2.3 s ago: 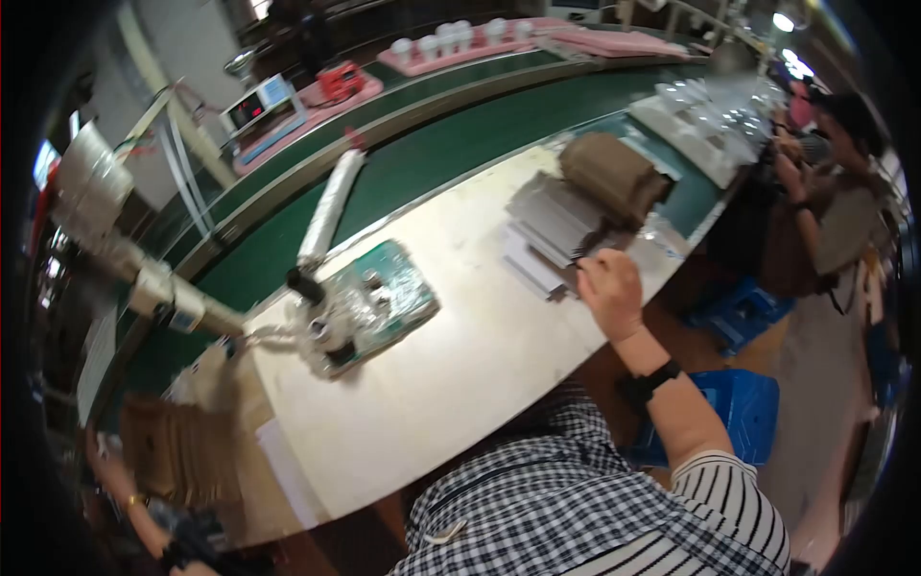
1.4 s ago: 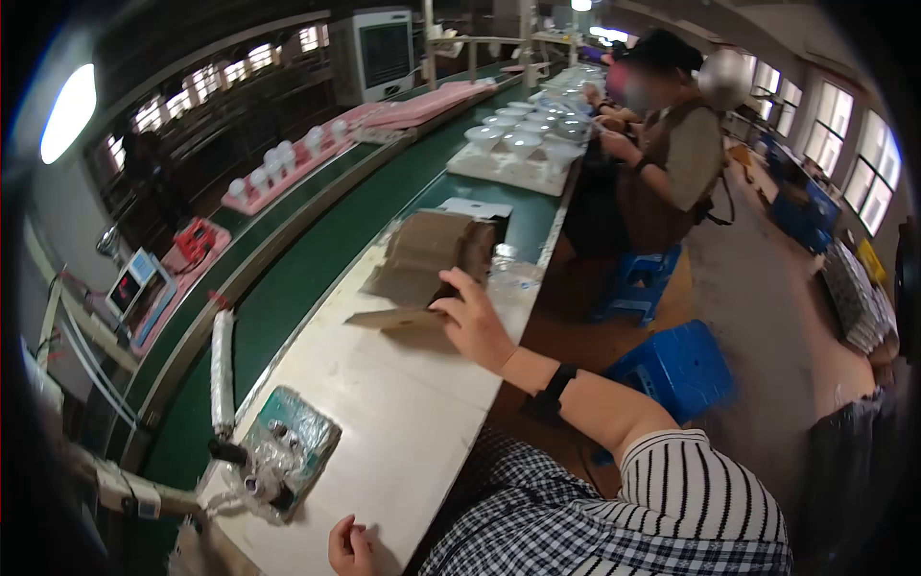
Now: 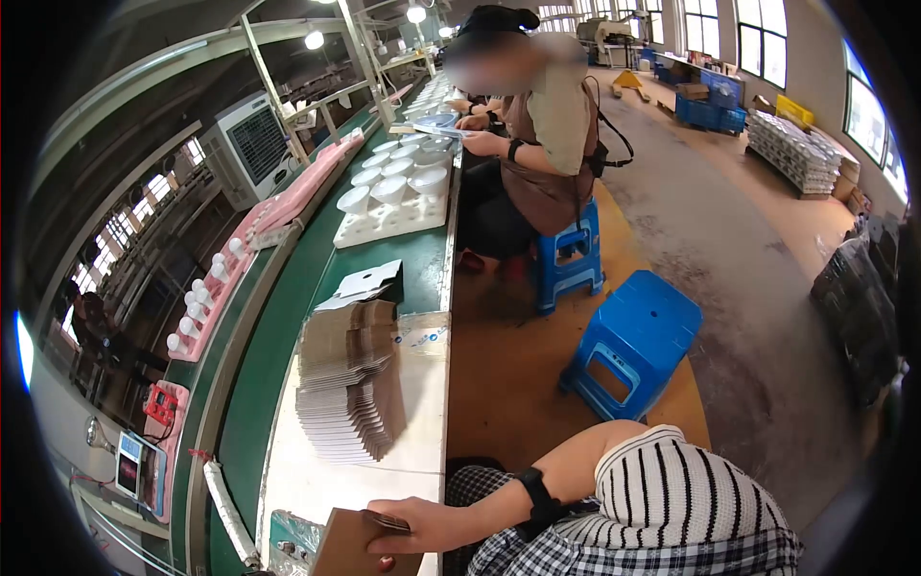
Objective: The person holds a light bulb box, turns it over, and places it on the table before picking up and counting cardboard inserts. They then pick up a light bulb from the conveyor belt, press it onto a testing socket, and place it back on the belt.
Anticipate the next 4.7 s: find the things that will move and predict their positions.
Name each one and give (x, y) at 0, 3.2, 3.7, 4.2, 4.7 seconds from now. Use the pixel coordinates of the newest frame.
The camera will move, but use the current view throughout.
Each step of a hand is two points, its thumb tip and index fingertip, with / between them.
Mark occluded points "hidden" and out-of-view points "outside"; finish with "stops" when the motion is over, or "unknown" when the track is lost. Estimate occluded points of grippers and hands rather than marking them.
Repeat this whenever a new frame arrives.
small bunch of brown cardboard inserts: (363, 547) hidden (409, 552) outside hidden
left hand: outside/(356, 575) (423, 551)/(400, 528) (417, 571)/(378, 546) outside unknown
right hand: (375, 548)/(366, 528) (440, 555)/(415, 554) (425, 566)/(402, 544) outside (392, 557)/(380, 550)

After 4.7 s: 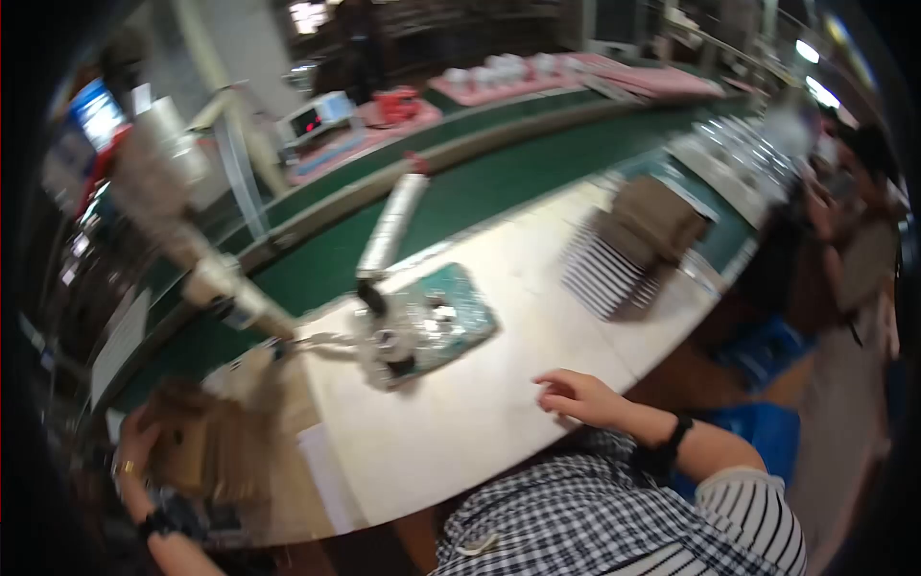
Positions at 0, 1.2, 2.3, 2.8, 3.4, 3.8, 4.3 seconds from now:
small bunch of brown cardboard inserts: hidden (602, 256) (557, 408) (571, 420) (558, 369) (577, 374) (561, 386)
left hand: (156, 428)/(149, 406) (461, 439)/(460, 427) (491, 391)/(506, 386) (500, 422)/(505, 403) (524, 379)/(505, 354) (545, 393)/(512, 359) (548, 419)/(536, 397)
right hand: (547, 402)/(537, 386) (630, 286)/(630, 269) (585, 428)/(570, 407) (622, 438)/(587, 425) (588, 415)/(585, 373) (595, 402)/(578, 375) (577, 426)/(569, 406)

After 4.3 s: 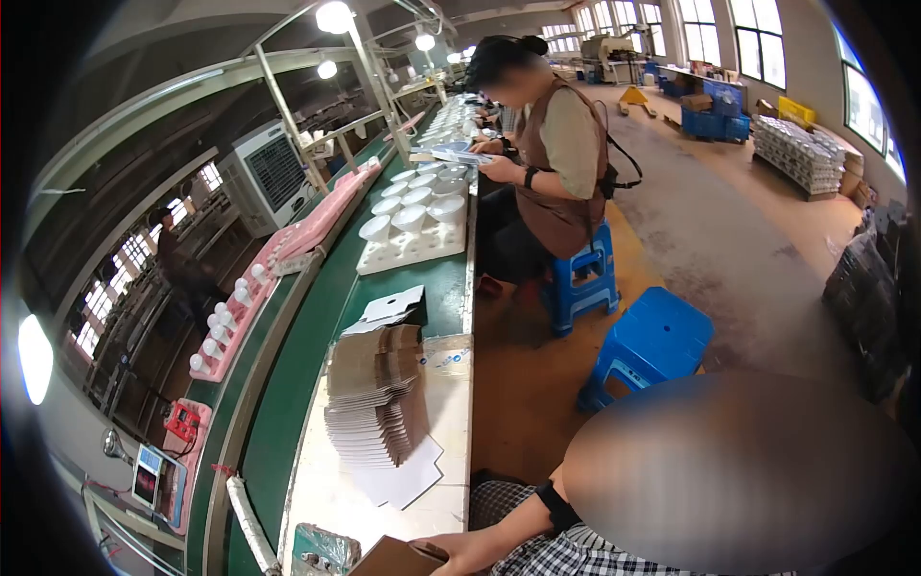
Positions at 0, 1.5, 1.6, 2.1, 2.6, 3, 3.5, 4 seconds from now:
small bunch of brown cardboard inserts: (396, 560) outside outside (406, 562) (414, 566) outside hidden hidden
left hand: outside/(395, 575) outside outside outside/(351, 572) outside/(396, 566) outside unknown
right hand: (429, 574)/(421, 561) outside outside (411, 558)/(392, 538) (419, 564)/(398, 541) outside (420, 550)/(411, 544) (431, 521)/(420, 515)

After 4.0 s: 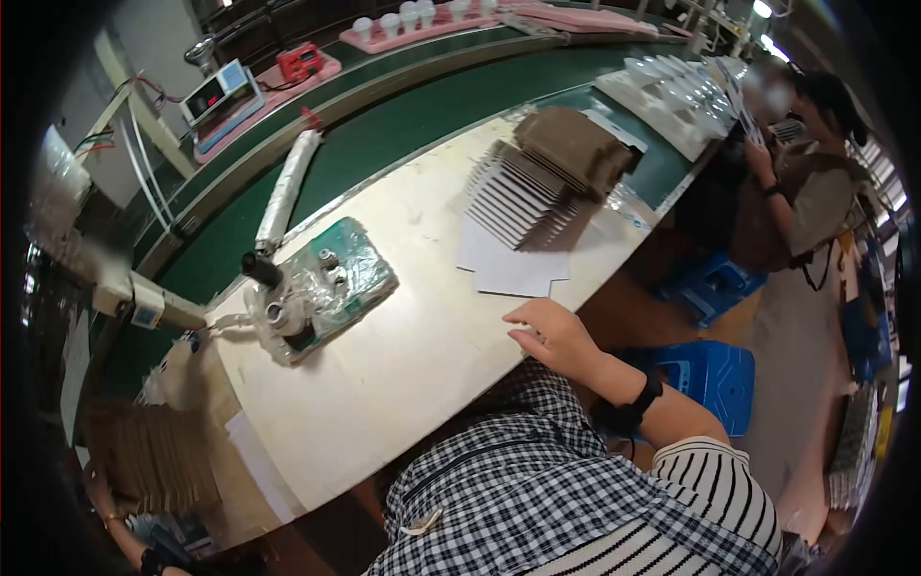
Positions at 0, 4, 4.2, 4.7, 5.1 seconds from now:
small bunch of brown cardboard inserts: hidden (452, 343) (452, 351) (452, 412) (471, 379)
left hand: (99, 449)/(95, 449) (452, 381)/(423, 346) (462, 392)/(439, 361) (479, 441)/(478, 407) (474, 400)/(462, 344)
right hand: (517, 335)/(513, 319) (514, 435)/(522, 368) (509, 398)/(515, 357) (488, 437)/(465, 401) (505, 388)/(481, 359)

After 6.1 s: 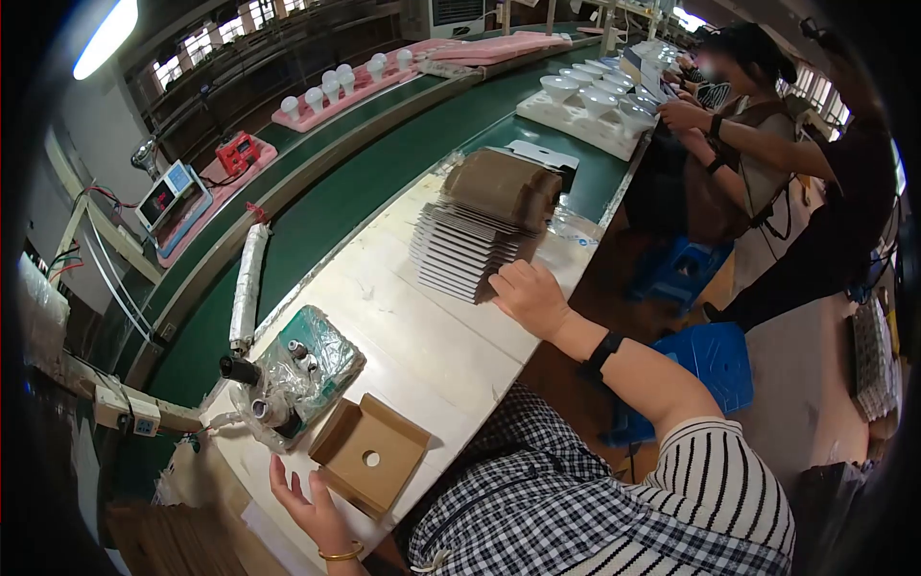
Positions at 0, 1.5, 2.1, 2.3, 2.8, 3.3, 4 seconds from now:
large stack of flat cardboard inserts: (486, 219) (493, 198) (500, 188) (507, 190) (498, 198) (511, 181) (541, 169)
left hand: (312, 478)/(277, 457) (462, 228)/(471, 224) (540, 177)/(507, 139) (552, 179)/(534, 149) (435, 244)/(446, 259) (515, 206)/(521, 223) (491, 131)/(480, 130)
right hand: (502, 299)/(501, 284) (551, 169)/(537, 156) (557, 197)/(544, 205) (585, 196)/(578, 201) (598, 145)/(576, 153) (562, 143)/(546, 141) (566, 199)/(573, 162)

